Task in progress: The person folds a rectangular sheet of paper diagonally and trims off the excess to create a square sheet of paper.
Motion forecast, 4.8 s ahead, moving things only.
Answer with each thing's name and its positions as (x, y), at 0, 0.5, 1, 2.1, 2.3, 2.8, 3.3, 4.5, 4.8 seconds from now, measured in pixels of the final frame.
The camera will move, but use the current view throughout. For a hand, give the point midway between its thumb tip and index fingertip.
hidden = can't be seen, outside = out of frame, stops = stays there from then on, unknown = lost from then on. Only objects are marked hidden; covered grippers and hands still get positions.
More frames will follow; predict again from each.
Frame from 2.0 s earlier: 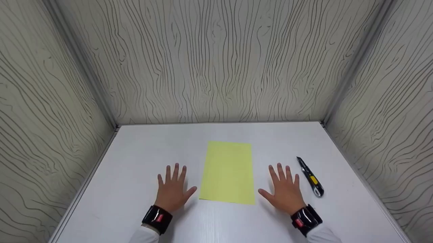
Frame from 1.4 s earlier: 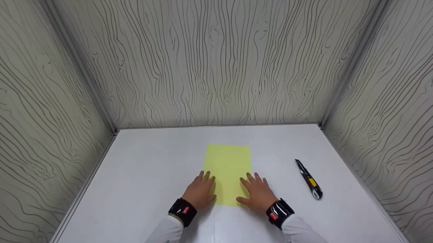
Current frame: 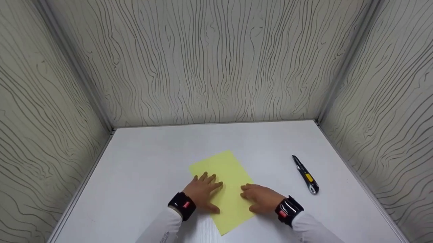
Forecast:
left hand: (227, 203) (229, 205) (231, 205) (222, 210) (219, 211) (216, 202) (215, 200) (219, 199) (224, 187)
right hand: (252, 208) (254, 208) (244, 207) (244, 210) (244, 208) (243, 205) (250, 198) (259, 189) (259, 189)

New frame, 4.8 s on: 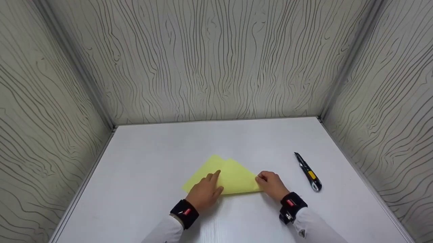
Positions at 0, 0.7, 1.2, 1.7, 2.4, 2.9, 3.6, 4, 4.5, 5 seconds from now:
left hand: (226, 184) (233, 189) (232, 191) stops
right hand: (262, 186) (262, 183) (263, 183) (261, 187) (238, 194) stops

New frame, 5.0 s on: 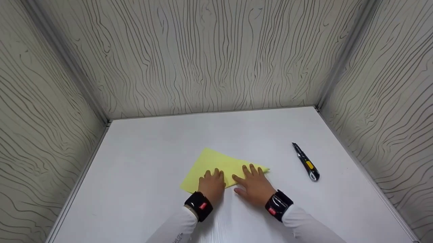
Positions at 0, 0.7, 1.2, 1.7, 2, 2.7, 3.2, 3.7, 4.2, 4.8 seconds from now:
right hand: (239, 188) (238, 191) (238, 190) (238, 190) (238, 187) (252, 188) (257, 187) (260, 186) (261, 186) (248, 182)

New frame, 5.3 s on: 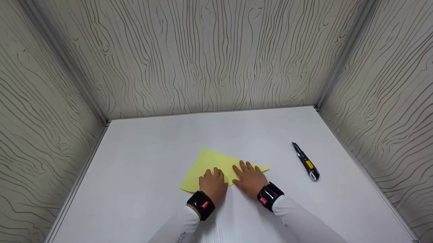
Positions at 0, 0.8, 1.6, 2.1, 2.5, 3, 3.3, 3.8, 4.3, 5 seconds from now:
left hand: (229, 182) (232, 183) (230, 196) (234, 199) (237, 198) (236, 195) (235, 195) (224, 200) (223, 199) (221, 195)
right hand: (240, 179) (239, 179) (239, 179) (239, 179) (240, 181) (237, 191) (242, 189) (256, 187) (268, 185) (263, 197)

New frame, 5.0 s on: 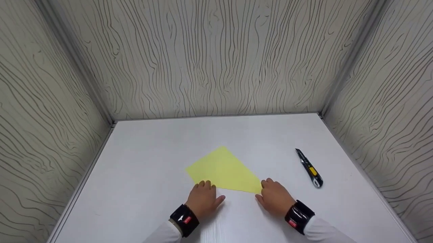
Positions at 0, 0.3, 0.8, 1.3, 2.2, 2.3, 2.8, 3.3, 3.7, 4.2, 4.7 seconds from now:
yellow sheet of paper: (224, 171) (226, 175) (233, 182) (231, 182) (232, 185) (232, 184) (236, 185) (239, 183) (240, 179) (240, 178) (238, 175)
left hand: (224, 199) (220, 200) (226, 194) (228, 197) (230, 194) (231, 194) (225, 186) (212, 173) (219, 175) stops
right hand: (266, 202) (263, 216) (249, 194) (244, 183) (242, 179) (242, 179) (245, 178) (248, 176) (250, 173) (252, 168) (254, 168)

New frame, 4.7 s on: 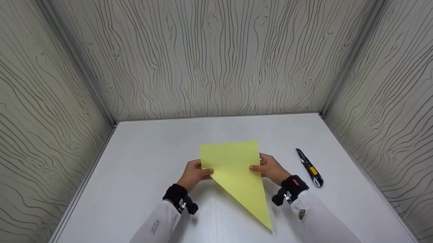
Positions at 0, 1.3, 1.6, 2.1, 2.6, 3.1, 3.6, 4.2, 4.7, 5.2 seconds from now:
yellow sheet of paper: (238, 174) (241, 180) (245, 184) (243, 185) (241, 185) (241, 187) (241, 188) (243, 190) (244, 191) (244, 185)
left hand: (219, 173) (216, 176) (217, 174) (213, 175) (217, 174) (218, 178) (223, 180) (226, 181) (228, 181) (228, 173)
right hand: (254, 167) (253, 171) (254, 170) (259, 173) (252, 175) (253, 179) (252, 179) (252, 183) (246, 182) (244, 176)

